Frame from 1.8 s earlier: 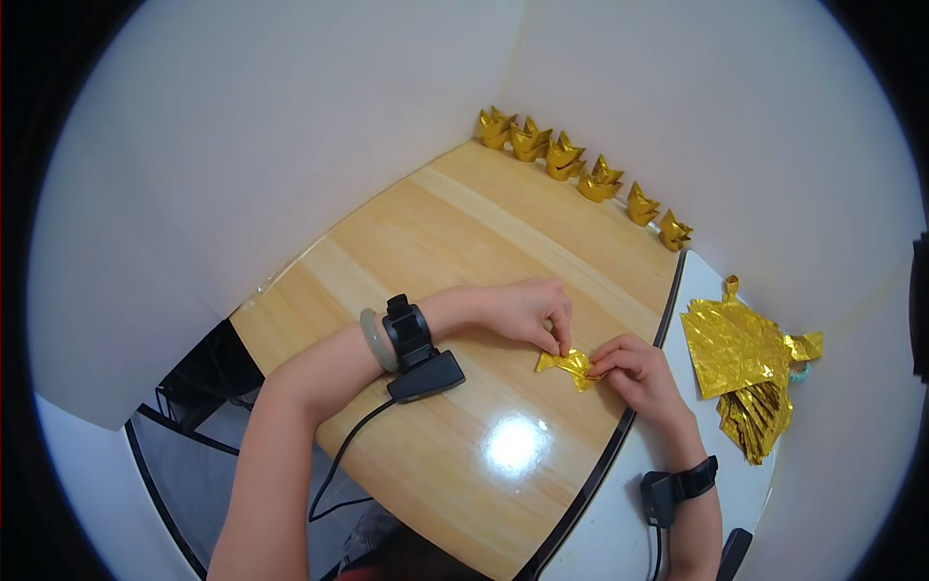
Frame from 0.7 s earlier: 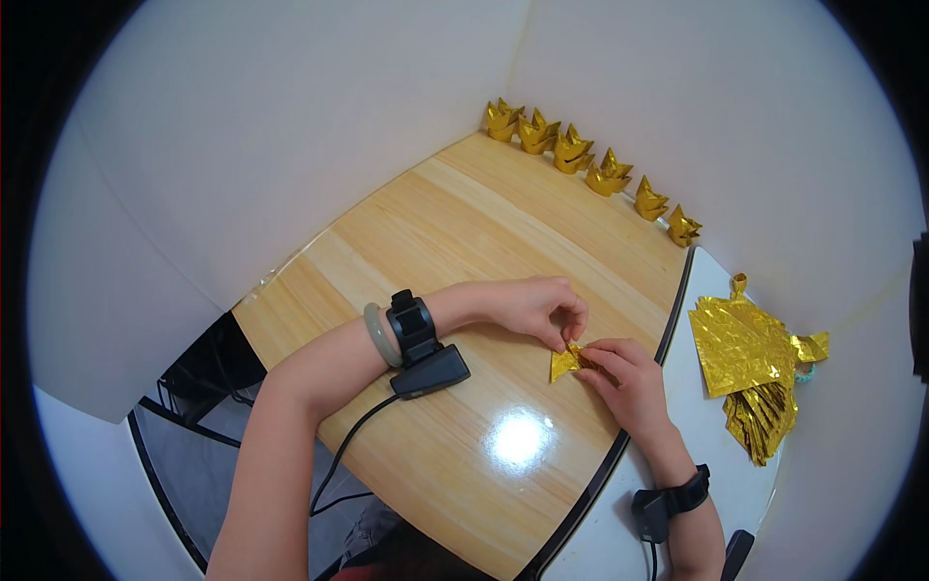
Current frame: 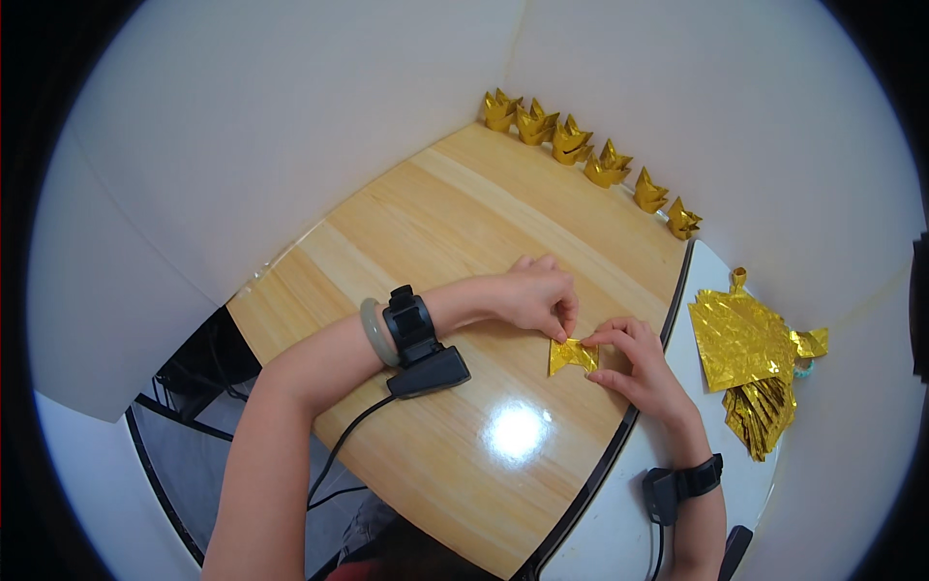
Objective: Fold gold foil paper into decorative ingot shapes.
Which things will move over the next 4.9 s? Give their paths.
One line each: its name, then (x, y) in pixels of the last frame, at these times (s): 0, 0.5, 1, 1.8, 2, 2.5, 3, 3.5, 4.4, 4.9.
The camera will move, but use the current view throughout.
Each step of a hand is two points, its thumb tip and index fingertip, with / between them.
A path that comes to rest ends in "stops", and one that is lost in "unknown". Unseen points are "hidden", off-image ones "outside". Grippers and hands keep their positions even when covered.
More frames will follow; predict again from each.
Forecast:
folded gold foil ingot: (573, 354) (571, 354) (574, 352) (603, 328) (597, 331) (608, 314) (609, 319) (617, 318) (626, 329) (618, 332)
left hand: (555, 345)/(559, 337) (555, 353)/(561, 337) (555, 353)/(560, 337) (596, 333)/(598, 328) (589, 340)/(593, 329) (596, 303)/(602, 296) (601, 311)/(601, 305) (607, 302)/(612, 295) stops
right hand: (589, 380)/(590, 346) (585, 367)/(590, 341) (600, 367)/(598, 358) (614, 326)/(619, 331) (606, 333)/(603, 343) (615, 326)/(613, 342) (626, 325)/(617, 339) (634, 318)/(613, 307) (648, 322)/(623, 312) (635, 316)/(622, 303)

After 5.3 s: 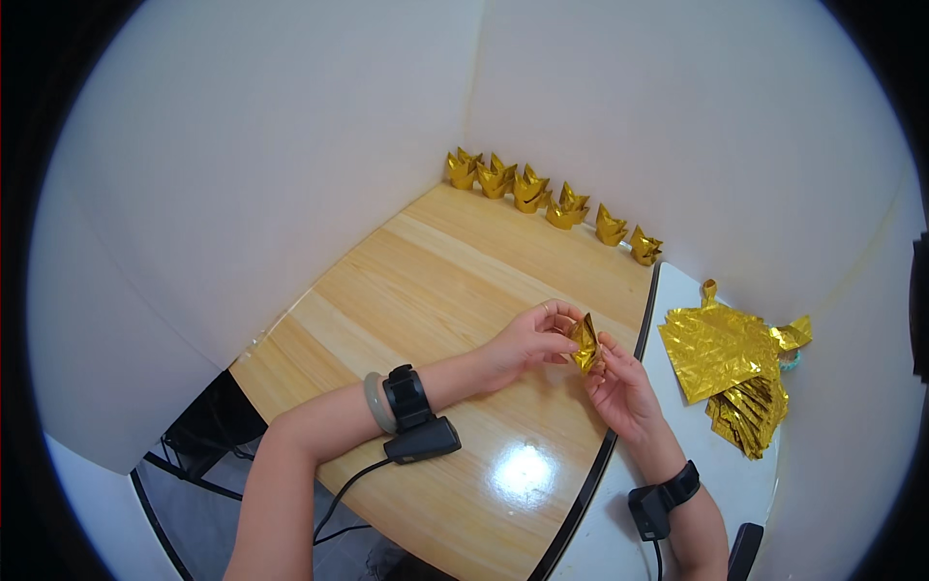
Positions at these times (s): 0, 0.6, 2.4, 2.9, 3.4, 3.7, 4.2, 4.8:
folded gold foil ingot: (585, 344) (563, 349) (563, 380) (563, 380) (561, 378) (569, 382) (555, 193) (559, 204)
left hand: (573, 340)/(580, 320) (565, 337)/(548, 324) (542, 374)/(552, 370) (543, 376)/(551, 372) (544, 372)/(556, 366) (548, 374)/(551, 368) (542, 182)/(544, 182) (546, 191)/(549, 193)
right hand: (605, 347)/(597, 334) (573, 370)/(586, 336) (598, 389)/(584, 374) unknown

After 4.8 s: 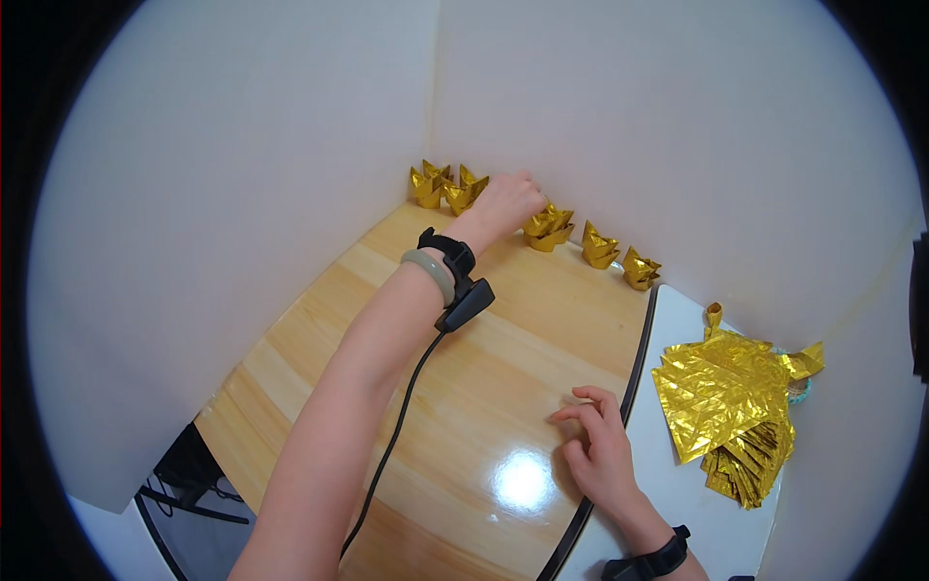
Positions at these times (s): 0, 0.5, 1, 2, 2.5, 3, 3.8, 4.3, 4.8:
gold foil sheet with tan backing: (716, 392) (716, 392) (716, 392) (716, 392) (716, 392) (716, 392) (719, 374) (638, 377) (543, 427)
left hand: (526, 206)/(530, 207) (534, 220)/(535, 219) (546, 272)/(563, 260) (527, 272)/(541, 267) (519, 255)/(525, 248) (515, 285)/(511, 278) (514, 415)/(538, 389) (509, 343)/(506, 301) (511, 431)/(539, 402)
right hand: (576, 443)/(562, 418) (570, 445)/(558, 424) (569, 444)/(558, 426) (571, 442)/(554, 426) (568, 442)/(554, 426) (584, 429)/(582, 407) (678, 393)/(682, 395) (680, 365)/(669, 363) (577, 397)/(596, 363)

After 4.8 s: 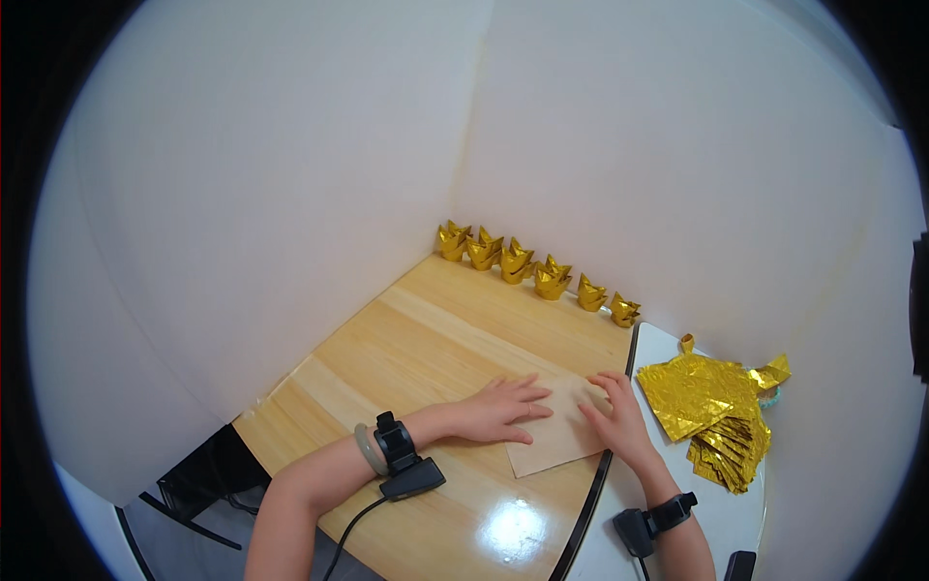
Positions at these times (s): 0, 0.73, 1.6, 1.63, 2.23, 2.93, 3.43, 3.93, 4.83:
gold foil sheet with tan backing: (556, 428) (547, 397) (553, 405) (553, 404) (553, 404) (529, 406) (533, 430) (544, 432) (545, 422)
left hand: (526, 439)/(549, 415) (520, 448)/(531, 406) (520, 428)/(540, 408) (519, 433)/(542, 414) (521, 439)/(544, 417) (520, 412)/(526, 394) (507, 425)/(522, 437) (513, 448)/(531, 443) (527, 432)/(521, 424)
right hand: (580, 408)/(592, 382) (563, 439)/(574, 414) (576, 424)/(588, 389) (577, 420)/(593, 383) (559, 456)/(592, 399) (541, 471)/(531, 459) (583, 438)/(567, 415) (591, 451)/(573, 442) (570, 433)/(566, 419)

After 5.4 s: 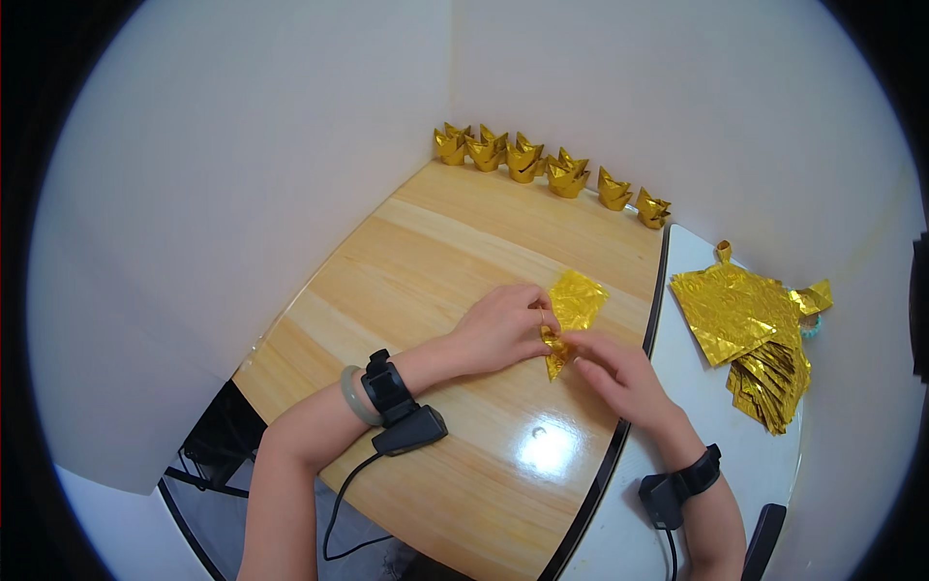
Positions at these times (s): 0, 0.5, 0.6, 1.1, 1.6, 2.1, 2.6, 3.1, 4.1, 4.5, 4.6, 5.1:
gold foil sheet with tan backing: (570, 317) (576, 336) (575, 335) (573, 339) (579, 357) (578, 360) (574, 365) (575, 344) (572, 346) (570, 344) (573, 345) (558, 342)
left hand: (546, 352)/(554, 338) (535, 354)/(549, 350) (535, 354)/(546, 351) (529, 360)/(544, 347) (538, 371)/(550, 371) (546, 365)/(555, 335) (544, 365)/(557, 337) (541, 351)/(544, 339) (537, 365)/(565, 330) (538, 366)/(564, 330) (538, 366)/(565, 328) (538, 365)/(565, 320)
right hand: (576, 374)/(566, 344) (621, 361)/(620, 325) (622, 362)/(616, 329) (617, 367)/(604, 342) (612, 370)/(603, 337) (605, 367)/(620, 341) (606, 374)/(621, 347) (619, 349)/(615, 341) (572, 404)/(620, 327) (555, 403)/(601, 327) (570, 402)/(615, 328) (526, 397)/(577, 319)

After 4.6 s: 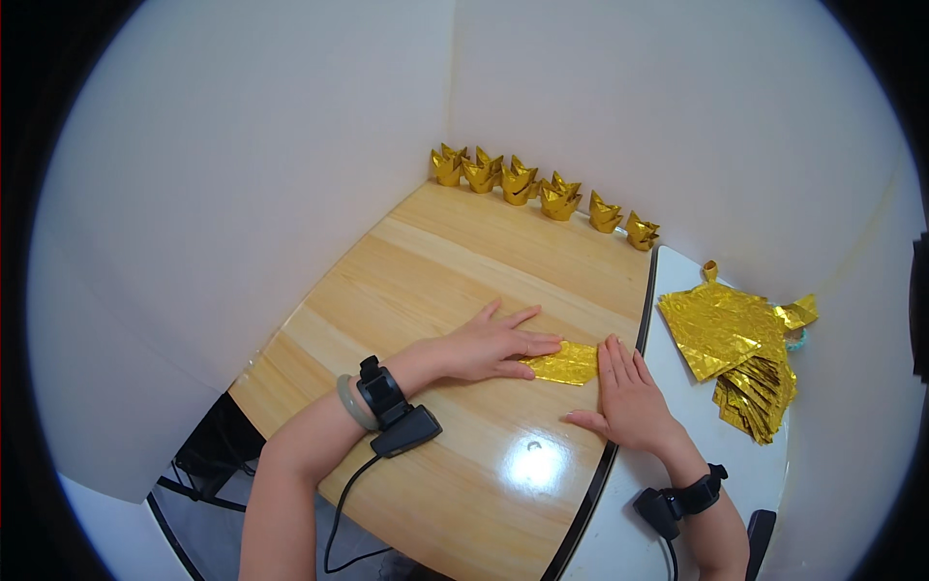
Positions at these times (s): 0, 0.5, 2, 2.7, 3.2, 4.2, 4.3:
gold foil sheet with tan backing: (565, 363) (549, 361) (560, 372) (557, 398) stops
left hand: (531, 383)/(556, 347) (530, 383)/(557, 339) (540, 402)/(545, 369) (529, 424)/(534, 409) (529, 394)/(532, 385) (538, 395)/(543, 386) (538, 393)/(543, 384)
right hand: (562, 419)/(605, 347) (519, 413)/(568, 339) (578, 404)/(585, 365) (568, 424)/(577, 412) (573, 401)/(580, 391) stops

